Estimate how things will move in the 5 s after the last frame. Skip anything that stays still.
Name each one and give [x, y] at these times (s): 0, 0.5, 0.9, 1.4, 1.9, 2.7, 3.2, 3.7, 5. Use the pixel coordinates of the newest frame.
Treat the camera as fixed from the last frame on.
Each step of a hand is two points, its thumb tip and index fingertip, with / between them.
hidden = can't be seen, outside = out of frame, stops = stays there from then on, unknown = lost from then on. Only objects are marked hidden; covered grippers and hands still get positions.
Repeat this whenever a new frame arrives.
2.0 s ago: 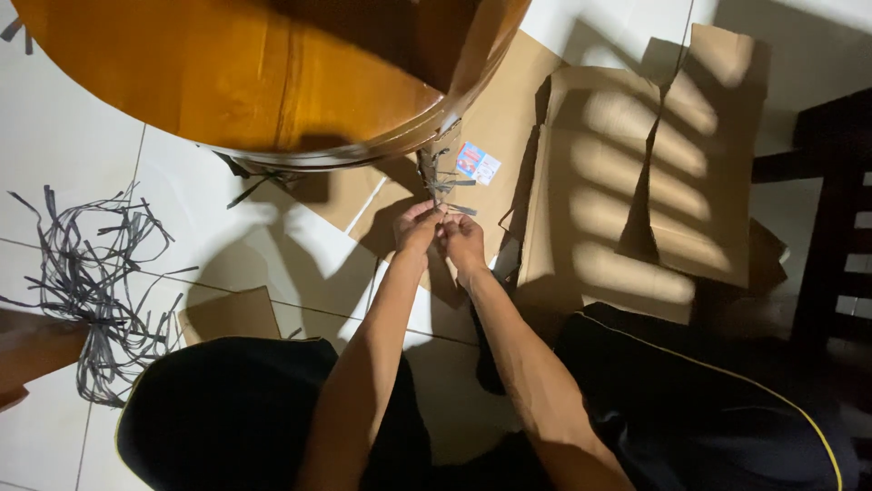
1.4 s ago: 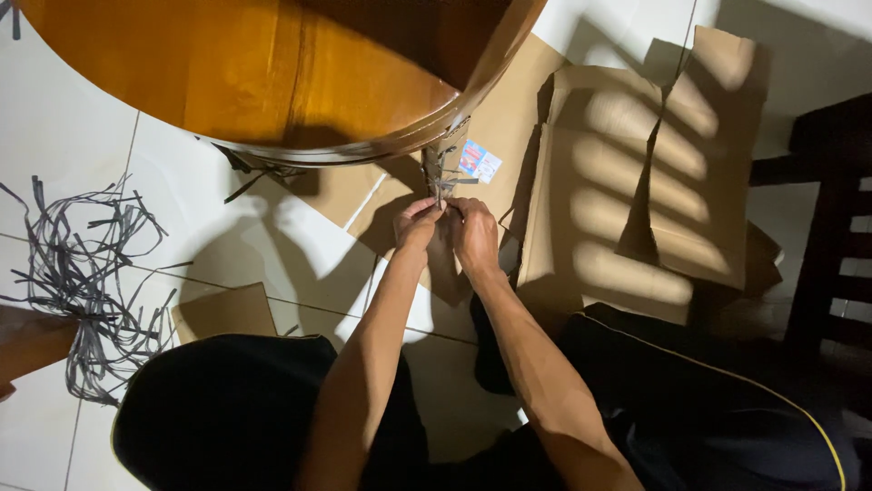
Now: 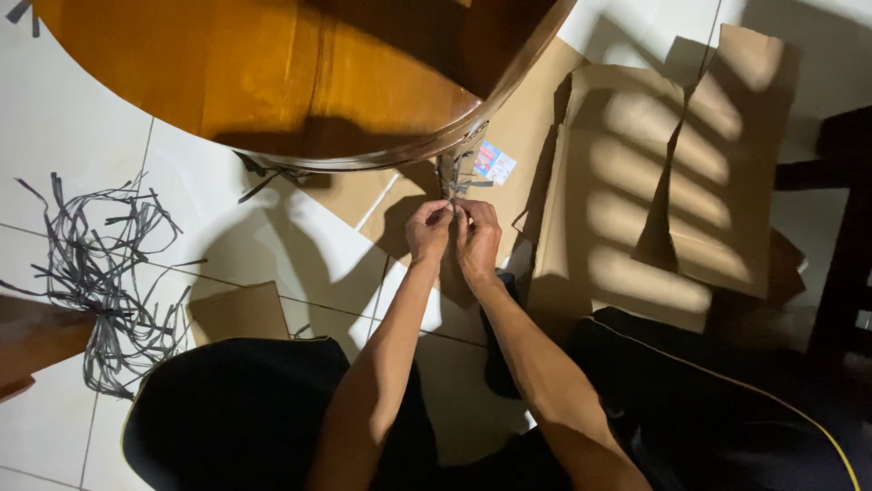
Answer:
left hand: [452, 209]/[448, 203] [450, 209]/[444, 202] [450, 210]/[446, 204] [454, 212]/[446, 203] [448, 211]/[446, 204] [434, 214]/[439, 212] [443, 205]/[441, 207] stops
right hand: [457, 206]/[453, 205] [457, 205]/[453, 201] [469, 204]/[462, 203] [461, 218]/[469, 196] [470, 189]/[470, 193] [481, 182]/[481, 184] [481, 183]/[480, 186] [467, 210]/[464, 216] [457, 200]/[455, 199]

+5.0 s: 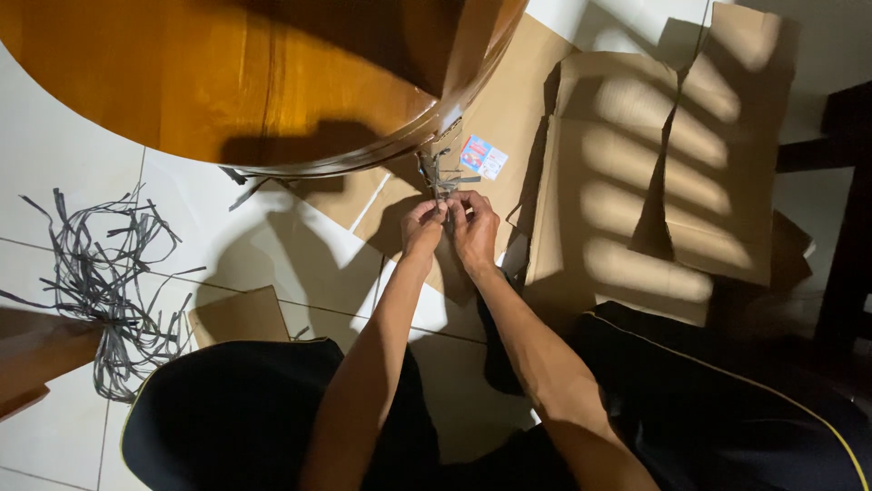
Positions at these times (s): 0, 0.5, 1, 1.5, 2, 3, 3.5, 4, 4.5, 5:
right hand: [452, 202]/[450, 201] [450, 203]/[445, 202] [445, 209]/[441, 204] [449, 208]/[449, 206] [450, 202]/[449, 206] [442, 209]/[439, 204] [445, 208]/[441, 206] [450, 206]/[445, 205] [453, 203]/[447, 204] [476, 203]/[467, 206]

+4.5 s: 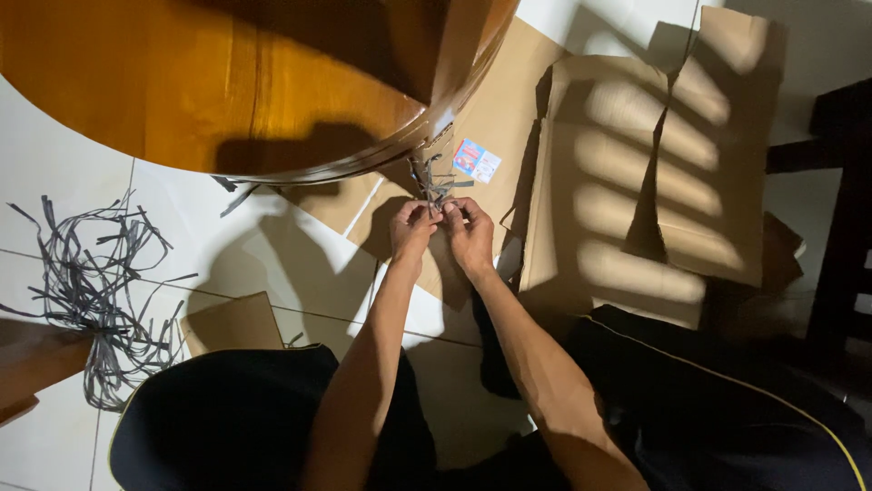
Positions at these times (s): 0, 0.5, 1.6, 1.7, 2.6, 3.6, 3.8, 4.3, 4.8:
dark gray plastic tying string: [437, 206] [442, 210] [441, 203] [443, 202] stops
left hand: [434, 206]/[431, 205] [437, 206]/[436, 206] [433, 214]/[435, 209] [428, 214]/[433, 211] [435, 205]/[433, 206] [444, 204]/[441, 202] [444, 201]/[442, 197] [448, 193]/[445, 194] [450, 202]/[446, 197]
right hand: [448, 206]/[442, 207] [471, 206]/[463, 209] [463, 198]/[464, 201] [466, 196]/[467, 198] [472, 189]/[473, 188] [443, 207]/[451, 207] [436, 207]/[447, 209] [447, 206]/[448, 214] [452, 205]/[467, 182]

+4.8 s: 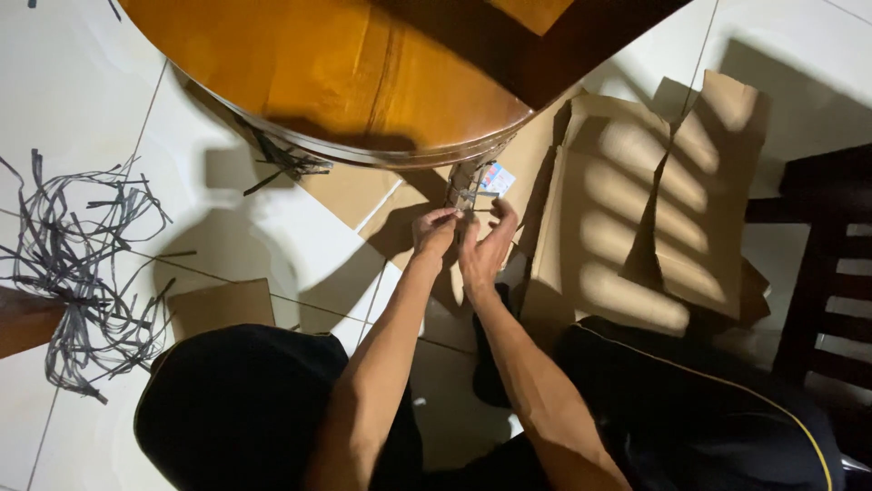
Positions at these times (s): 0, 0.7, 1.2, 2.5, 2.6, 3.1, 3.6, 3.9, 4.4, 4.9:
right hand: [477, 219]/[493, 199] [468, 225]/[467, 224] [473, 222]/[469, 220] [475, 219]/[468, 220] [477, 221]/[471, 222] [469, 213]/[476, 209] [489, 214]/[492, 218] [487, 211]/[493, 213] [486, 207]/[491, 206] [476, 217]/[478, 211]

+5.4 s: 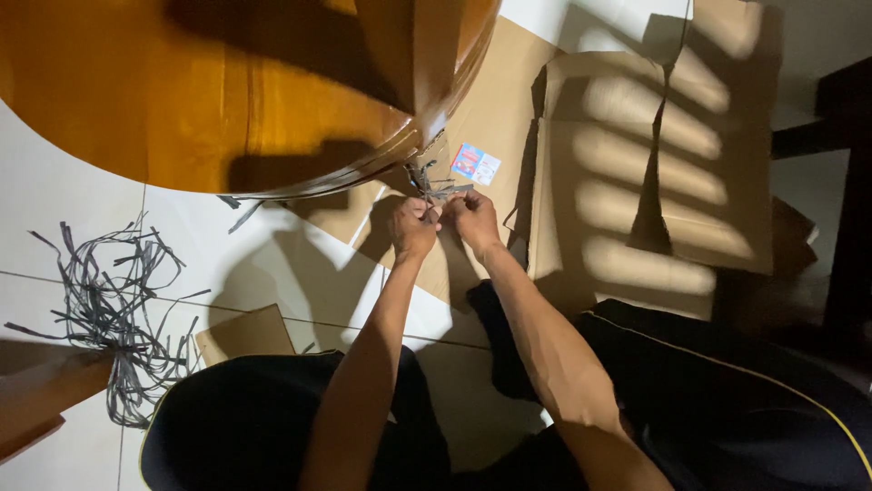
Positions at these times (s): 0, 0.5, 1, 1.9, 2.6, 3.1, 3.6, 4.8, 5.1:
dark gray plastic tying string: [440, 196] [441, 199] [441, 203] [445, 204] [440, 214] [447, 212] stops
right hand: [451, 203]/[445, 206] [452, 200]/[450, 210] [456, 202]/[453, 207] [463, 200]/[457, 208] [450, 222]/[446, 224] [457, 214]/[461, 206] [450, 215]/[453, 215] [452, 207]/[449, 211] [457, 206]/[455, 212]

